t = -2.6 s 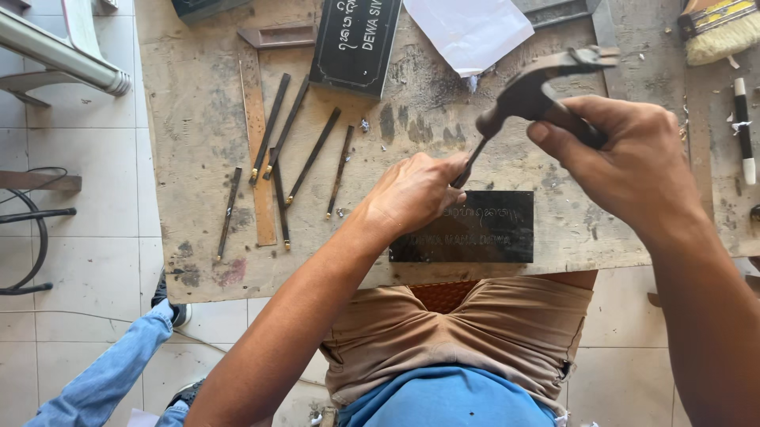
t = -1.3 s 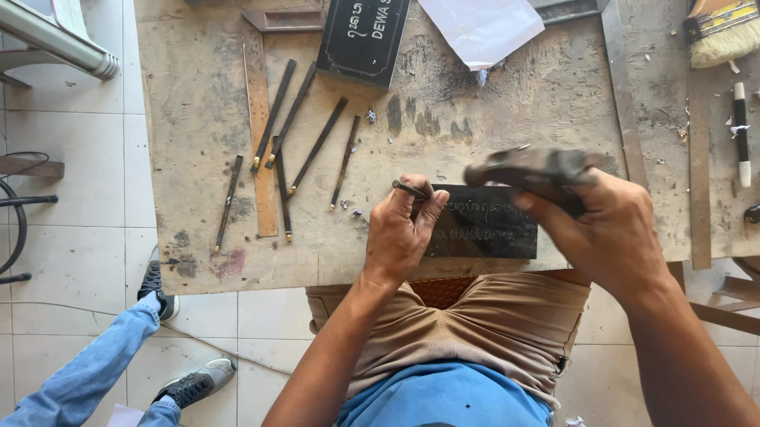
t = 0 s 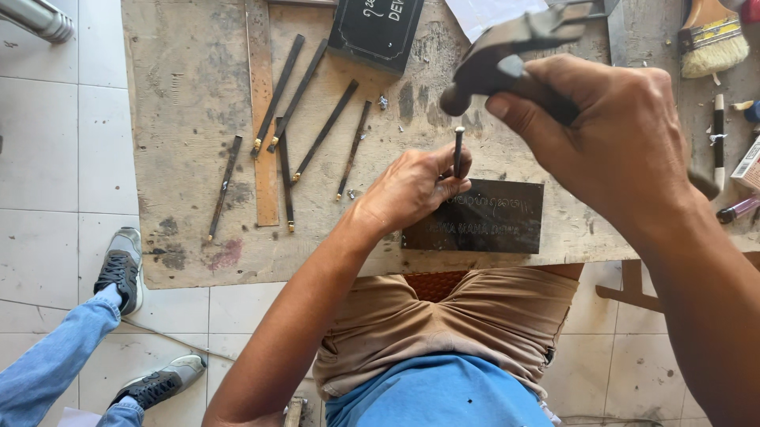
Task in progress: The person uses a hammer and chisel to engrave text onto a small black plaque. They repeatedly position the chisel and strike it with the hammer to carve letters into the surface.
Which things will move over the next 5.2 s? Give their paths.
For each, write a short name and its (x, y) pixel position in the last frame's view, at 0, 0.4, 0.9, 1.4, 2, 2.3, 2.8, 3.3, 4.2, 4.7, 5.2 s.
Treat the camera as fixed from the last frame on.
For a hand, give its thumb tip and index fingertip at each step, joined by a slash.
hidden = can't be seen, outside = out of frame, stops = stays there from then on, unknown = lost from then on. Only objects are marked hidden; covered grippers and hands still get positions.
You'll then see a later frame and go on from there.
claw hammer: (534, 88) (559, 80) (608, 88) (618, 182) (570, 230) (596, 243) (642, 270) (631, 275) (646, 225) (648, 179) (603, 189)
thin metal chisel: (458, 154) (472, 148) (490, 148) (462, 153) (404, 186) (479, 179) (504, 212) (499, 209) (512, 189) (518, 178) (387, 167)
left hand: (468, 188)/(456, 178) (471, 186)/(467, 175) (477, 190)/(472, 176) (474, 187)/(451, 159) (418, 196)/(398, 185) (481, 191)/(484, 185) (560, 236)/(538, 241) (558, 233)/(534, 237) (556, 193)/(536, 202) (549, 172)/(542, 193) (416, 171)/(411, 158)
right hand: (496, 101)/(517, 89) (528, 97)/(541, 87) (569, 91)/(581, 82) (587, 178)/(590, 183) (537, 239)/(557, 222) (579, 234)/(574, 236) (634, 262)/(619, 280) (623, 264)/(624, 253) (634, 210)/(621, 230) (631, 170)/(624, 168) (575, 214)/(575, 187)

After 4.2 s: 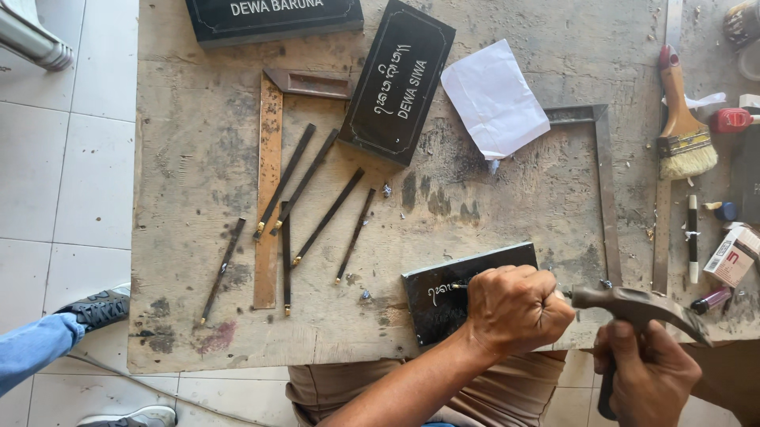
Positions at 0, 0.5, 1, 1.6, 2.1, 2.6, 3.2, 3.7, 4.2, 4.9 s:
claw hammer: (629, 332) (632, 292) (591, 296) (531, 355) (515, 355) (504, 318) (517, 274) (532, 242) (547, 222) (593, 217)
thin metal chisel: (505, 289) (512, 282) (385, 258) hidden hidden hidden (429, 265) (445, 255) (462, 246) (488, 244)
left hand: (547, 299)/(528, 306) (541, 281)/(534, 300) (414, 263)/(409, 251) (445, 311)/(440, 305) (433, 304)/(434, 304) (422, 294)/(424, 303) (454, 282)/(446, 267) (463, 281)/(454, 269) (469, 281)/(462, 270) (475, 283)/(473, 269)
right hand: (618, 316)/(606, 331) (616, 282)/(610, 276) (564, 317)/(564, 289) (486, 373)/(474, 325) (465, 361)/(470, 342) (463, 320)/(464, 301) (457, 282)/(476, 256) (481, 244)/(500, 219) (513, 227)/(519, 196) (560, 220)/(573, 221)

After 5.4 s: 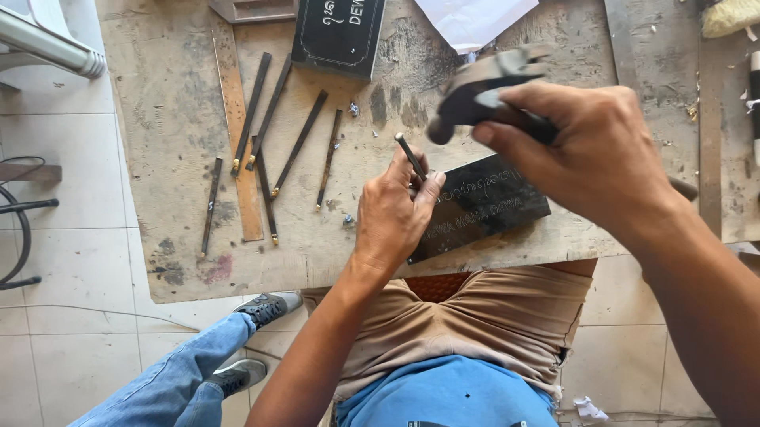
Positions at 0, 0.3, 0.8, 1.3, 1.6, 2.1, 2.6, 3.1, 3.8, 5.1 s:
claw hammer: (522, 119) (503, 111) (503, 59) (557, 70) (602, 103) (626, 146) (619, 137) (566, 146) (547, 153) (598, 185)
thin metal chisel: (411, 159) (420, 158) (431, 146) (462, 140) (492, 150) (501, 155) (494, 163) (457, 175) (453, 180) (395, 147)
left hand: (440, 177)/(423, 164) (443, 174)/(425, 164) (448, 174)/(430, 156) (459, 181)/(443, 161) (460, 182)/(460, 174) (456, 173)/(473, 170) (459, 177)/(459, 177) (455, 194)/(458, 166) (455, 196)/(458, 167) (417, 153)/(387, 116)
right hand: (488, 137)/(491, 104) (445, 122)/(459, 91) (461, 73)/(481, 73) (531, 91)/(536, 98) (576, 115)/(579, 97) (599, 154)/(606, 140) (584, 146)/(591, 125) (523, 166)/(554, 153) (501, 168)/(509, 140) (580, 186)/(579, 198)

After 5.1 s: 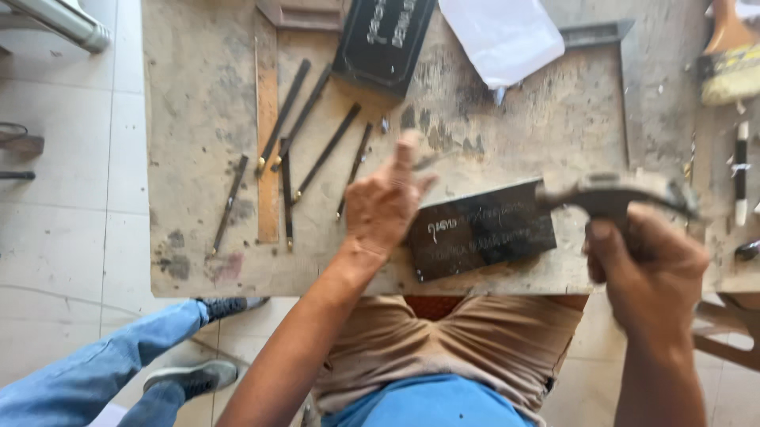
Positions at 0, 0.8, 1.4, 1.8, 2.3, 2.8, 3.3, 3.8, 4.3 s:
claw hammer: (612, 223) (664, 204) (637, 168) (647, 187) (649, 205) (638, 238) (561, 274) (588, 247) (561, 166)
thin metal chisel: (420, 165) (500, 198) (497, 195) (499, 199) (503, 205) (503, 217) (419, 224) (377, 136) (458, 153)
left hand: (440, 172)/(417, 134) (526, 187)/(518, 208) (522, 182)/(514, 202) (528, 184)/(518, 211) (538, 196)/(523, 216) (548, 211)/(528, 230) (415, 232)/(397, 233) (411, 168)/(411, 163) (466, 191)/(470, 149)
right hand: (596, 222)/(592, 234) (657, 186)/(647, 198) (618, 172)/(610, 158) (633, 167)/(627, 203) (636, 192)/(624, 218) (629, 223)/(616, 241) (547, 256)/(555, 267) (568, 259)/(568, 222) (540, 189)/(540, 146)

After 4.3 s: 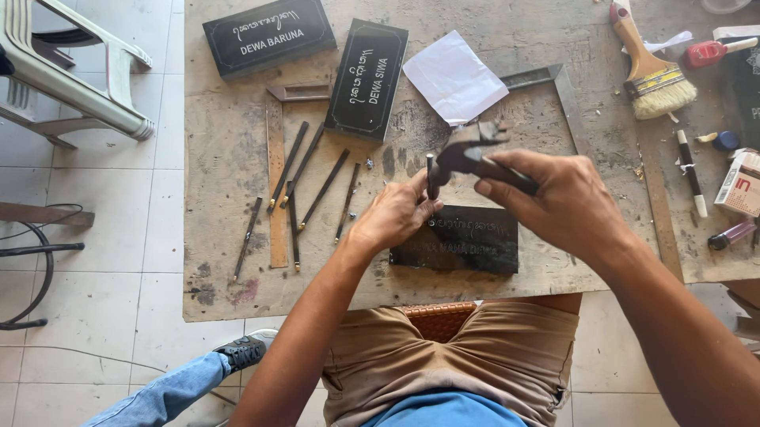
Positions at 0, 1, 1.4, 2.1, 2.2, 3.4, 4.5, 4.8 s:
claw hammer: (499, 173) (470, 156) (449, 173) (440, 209) (431, 216) (508, 237) (515, 132) (517, 149)
thin metal chisel: (430, 178) (415, 189) (401, 196) hidden hidden (378, 187) (440, 186) (449, 193)
left hand: (439, 208)/(440, 175) (432, 207)/(427, 197) (427, 210)/(416, 203) (406, 238)/(409, 232) (411, 236)/(410, 242) (413, 192)/(403, 198) (447, 213)/(442, 205) (449, 224)/(443, 205)
right hand: (484, 191)/(483, 161) (436, 161)/(443, 144) (402, 181)/(428, 168) (397, 221)/(412, 199) (405, 222)/(404, 206) (493, 234)/(487, 237) (501, 150)/(502, 142) (499, 164)/(504, 148)

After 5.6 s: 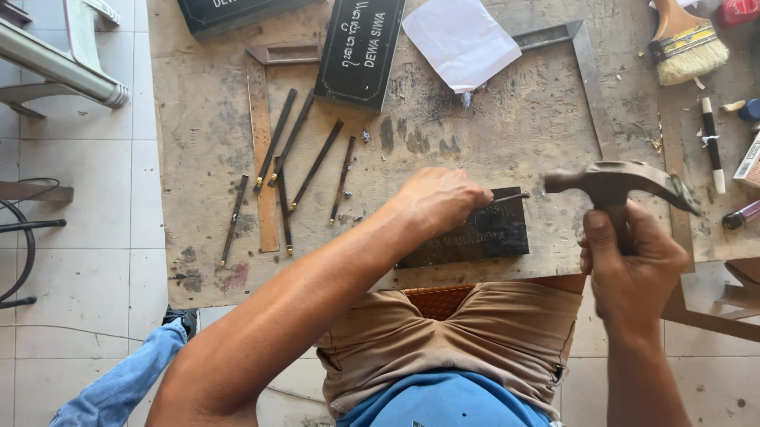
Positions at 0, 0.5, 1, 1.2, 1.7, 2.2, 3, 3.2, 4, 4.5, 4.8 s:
claw hammer: (614, 216) (596, 260) (572, 248) (569, 219) (533, 103) (567, 129) (597, 184) (617, 191) (601, 158) (570, 146) (589, 164)
thin metal chisel: (499, 200) (497, 222) (451, 165) (454, 171) (453, 166) (479, 178) (496, 187) (480, 121) (468, 186) (467, 183) (470, 192)
left hand: (458, 193)/(461, 206) (463, 214)/(469, 224) (444, 202)/(444, 178) (453, 204)/(447, 192) (452, 203)/(445, 189) (455, 210)/(471, 198) (466, 193)/(470, 209) (459, 160)/(472, 146) (480, 173)/(480, 193) (478, 164)/(478, 192) (497, 171)/(488, 202)
right hand: (593, 212)/(591, 216) (573, 252)/(575, 262) (558, 243)/(555, 255) (554, 228)/(560, 206) (508, 118)/(515, 93) (546, 141)/(557, 115) (572, 184)/(583, 167) (597, 180)/(597, 202) (580, 152)/(585, 184) (553, 158)/(559, 134) (574, 174)/(578, 153)

